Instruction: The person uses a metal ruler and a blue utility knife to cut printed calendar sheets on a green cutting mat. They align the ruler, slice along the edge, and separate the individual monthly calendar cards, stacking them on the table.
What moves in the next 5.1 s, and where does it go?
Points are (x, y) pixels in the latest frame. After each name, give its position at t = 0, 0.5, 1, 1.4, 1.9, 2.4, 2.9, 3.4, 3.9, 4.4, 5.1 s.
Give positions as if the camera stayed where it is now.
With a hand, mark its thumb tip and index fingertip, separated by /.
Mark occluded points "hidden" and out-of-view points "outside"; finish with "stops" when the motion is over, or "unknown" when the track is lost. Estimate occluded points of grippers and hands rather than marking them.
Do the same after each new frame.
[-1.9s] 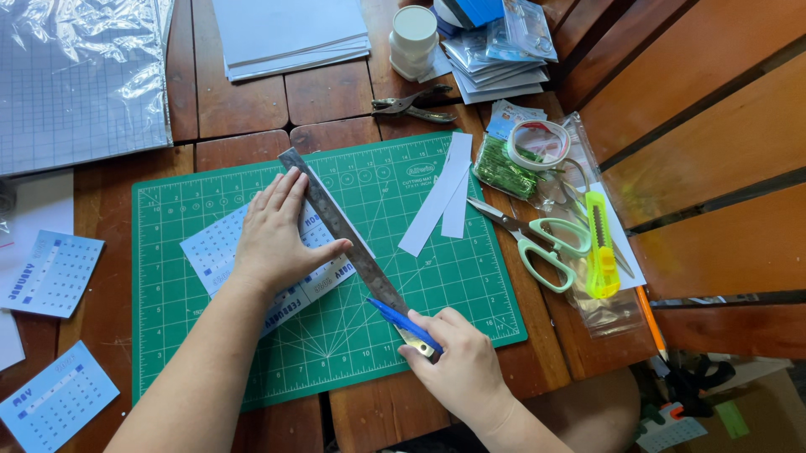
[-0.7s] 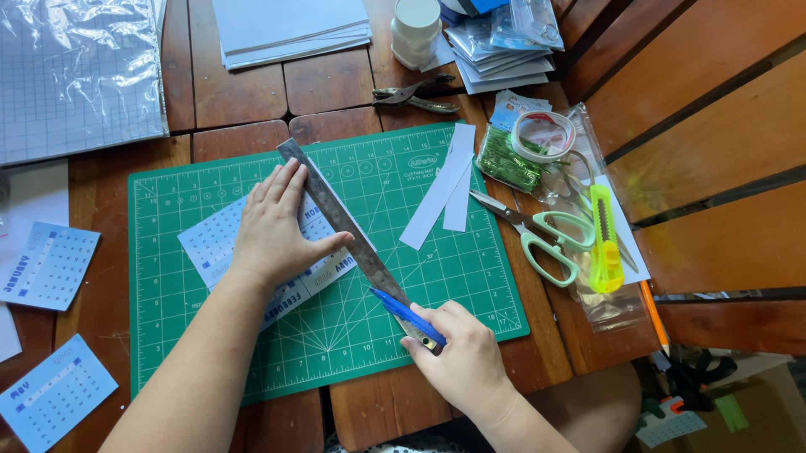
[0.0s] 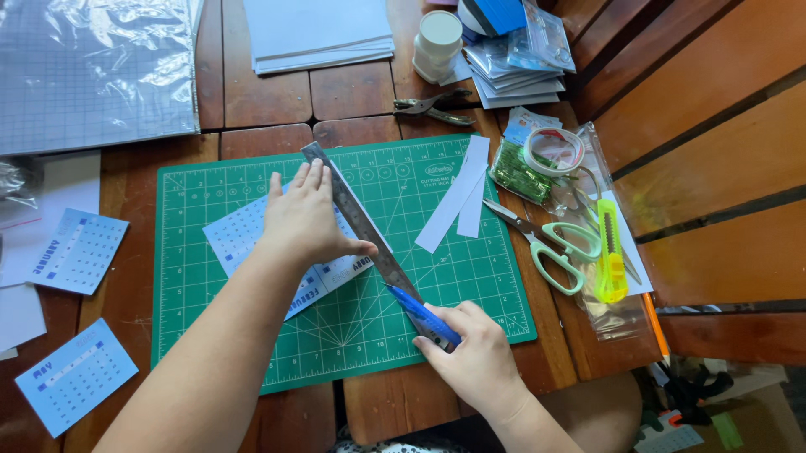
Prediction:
blue utility knife: (424, 316) (378, 187) (347, 170) (342, 169) (347, 180) (365, 200) (387, 235) (406, 263) (427, 276) (391, 209) (453, 250)
thin white paper sliver: hidden hidden hidden hidden hidden hidden hidden hidden (368, 201) (366, 199) (434, 202)
left hand: (381, 253)/(326, 164) (380, 251)/(325, 169) (374, 253)/(323, 167) (333, 221)/(316, 167) (324, 216)/(319, 169) (372, 245)/(325, 168) (376, 248)/(326, 167) (378, 249)/(326, 168) (381, 250)/(327, 167) (378, 248)/(326, 167) (285, 195)/(251, 175)
right hand: (416, 343)/(426, 306) (383, 203)/(379, 174) (357, 178)/(347, 158) (355, 177)/(343, 163) (359, 186)/(344, 173) (380, 210)/(365, 194) (403, 246)/(386, 228) (425, 280)/(406, 257) (441, 294)/(422, 270) (403, 227)/(391, 204) (436, 287)/(447, 274)

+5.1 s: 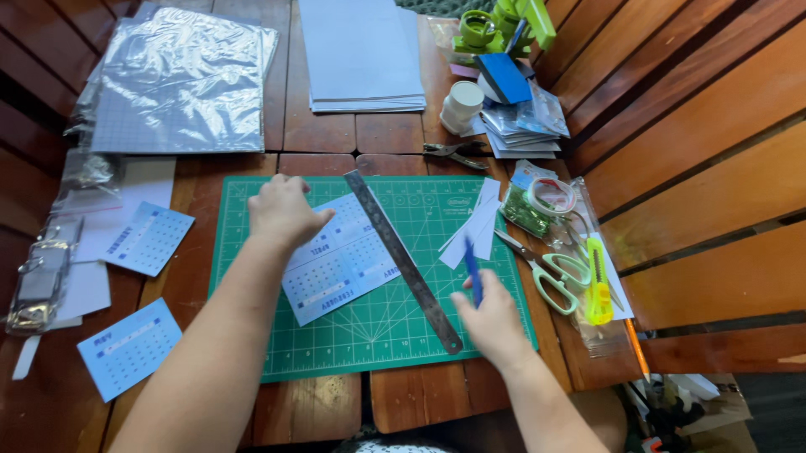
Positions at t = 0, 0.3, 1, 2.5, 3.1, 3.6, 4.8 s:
metal ruler: (403, 262) (401, 257) (452, 239) (439, 259) (349, 273) (349, 273) (345, 267)
blue utility knife: (472, 269) (444, 282) (498, 279) (491, 288) (400, 288) (400, 333) (396, 338)
blue calendar sheet with January and March: (330, 257) (333, 255) (313, 246) (337, 243) stops
left hand: (335, 212)/(307, 193) (334, 252)/(292, 208) (269, 279)/(270, 255) (389, 276)/(376, 257) (352, 277)/(319, 222) (349, 272)/(307, 217) (348, 273)/(311, 217)
right hand: (456, 300)/(465, 291) (427, 318)/(444, 303) (479, 302)/(483, 302) (471, 312)/(474, 309) (392, 315)/(390, 310) (387, 359)/(397, 333) (390, 352)/(396, 331)

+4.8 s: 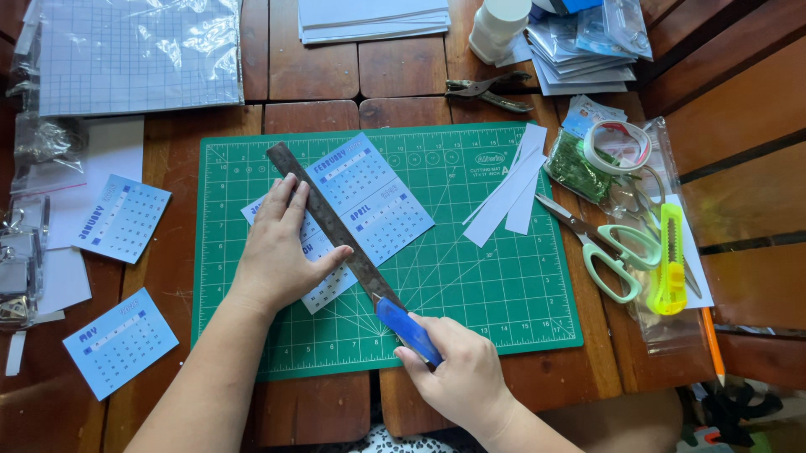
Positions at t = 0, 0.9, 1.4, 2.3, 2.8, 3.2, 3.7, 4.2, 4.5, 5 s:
blue utility knife: (407, 330) (405, 333) (405, 332) (404, 330) (415, 323) (393, 219) (321, 179) (314, 180) (313, 180) (324, 193)
left hand: (349, 251)/(302, 182) (353, 256)/(301, 183) (353, 255)/(301, 183) (353, 254)/(302, 183) (364, 262)/(302, 178) (361, 264)/(303, 182) (357, 264)/(301, 182) (334, 248)/(298, 181) (327, 245)/(298, 181) (308, 235)/(297, 182)
right hand: (399, 349)/(408, 320) (403, 350)/(411, 317) (403, 348)/(411, 316) (403, 347)/(411, 318) (400, 353)/(411, 323) (398, 237)/(392, 217) (332, 191)/(323, 167) (331, 194)/(315, 173) (331, 193)/(312, 173) (340, 206)/(324, 188)

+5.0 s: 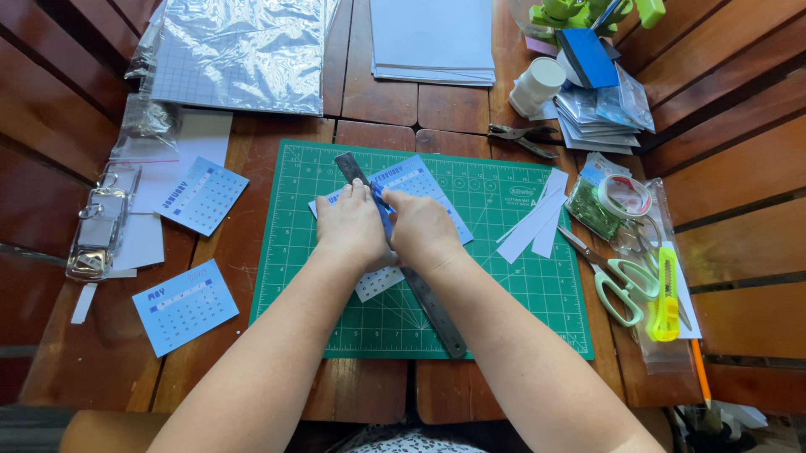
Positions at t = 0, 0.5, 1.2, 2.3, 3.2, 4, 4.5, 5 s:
metal ruler: (401, 255) (403, 254) (403, 253) (402, 254) (447, 229) (526, 245) stops
blue utility knife: (382, 201) (397, 228) (423, 259) (477, 288) (495, 275) (540, 271) (556, 297) (556, 297)
blue calendar sheet with January and March: (390, 226) (391, 225) (391, 226) (356, 243) (368, 239) (366, 215) (405, 211) (398, 215)
blue February and April calendar piece: hidden hidden hidden (424, 211) (424, 211) (424, 211) (421, 185) (415, 200)
left hand: (378, 230)/(370, 186) (405, 256)/(367, 187) (414, 260)/(369, 189) (414, 266)/(369, 193) (363, 239)/(330, 196) (321, 189)/(327, 186) (359, 200)/(356, 199) (363, 216)/(349, 214)
right hand: (395, 214)/(381, 197) (410, 236)/(395, 217) (441, 274)/(419, 253) (484, 307)/(482, 263) (476, 304)/(480, 289) (530, 278)/(555, 257) (453, 233)/(458, 207) (462, 232)/(445, 201)

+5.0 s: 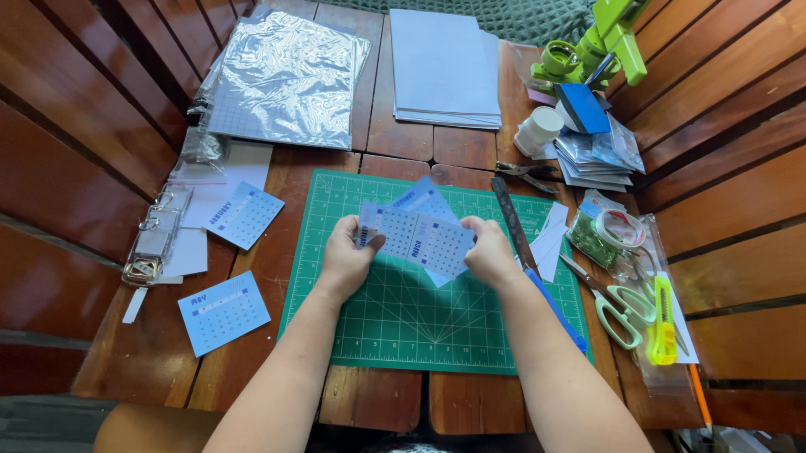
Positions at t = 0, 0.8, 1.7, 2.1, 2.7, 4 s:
left hand: (384, 237)/(372, 235) (398, 238)/(369, 203) (398, 240)/(400, 229) (391, 240)/(401, 224) (388, 238)/(401, 224) (386, 235)/(359, 186)
right hand: (472, 255)/(456, 227) (463, 253)/(482, 214) (460, 249)/(465, 224) (458, 246)/(454, 227) (458, 244)/(451, 229) (444, 224)/(451, 201)

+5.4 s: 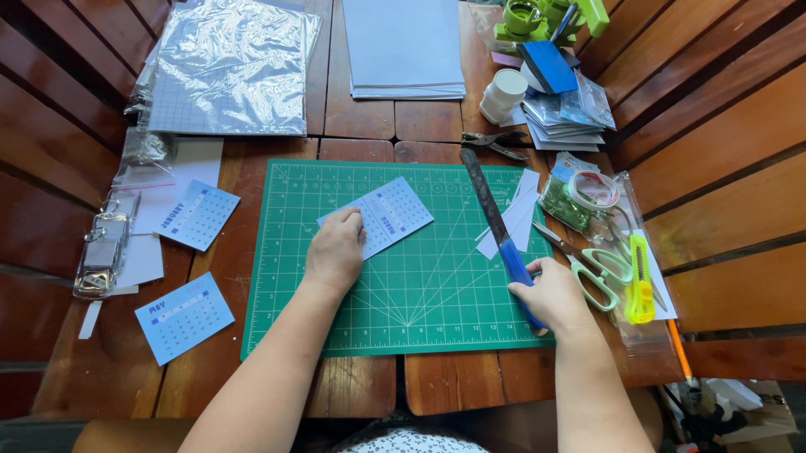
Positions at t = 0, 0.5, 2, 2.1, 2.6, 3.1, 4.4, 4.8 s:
metal ruler: (501, 237) (503, 238) (391, 254) (391, 252) (422, 241) (476, 231) (482, 226) (482, 226)
blue utility knife: (518, 271) (526, 260) (450, 291) (450, 289) (497, 270) (547, 273) (550, 292) (550, 292)
left hand: (363, 230)/(360, 226) (373, 232)/(360, 228) (379, 240)/(359, 211) (379, 240)/(360, 210) (362, 237)/(349, 200) (371, 237)/(327, 206) (369, 217)/(357, 199) (359, 223)/(351, 194)
right hand: (507, 290)/(524, 275) (512, 284)/(527, 272) (437, 320)/(437, 311) (437, 319)/(437, 311) (474, 299)/(476, 285) (542, 290)/(553, 269) (423, 227)/(427, 209) (425, 232)/(448, 198)

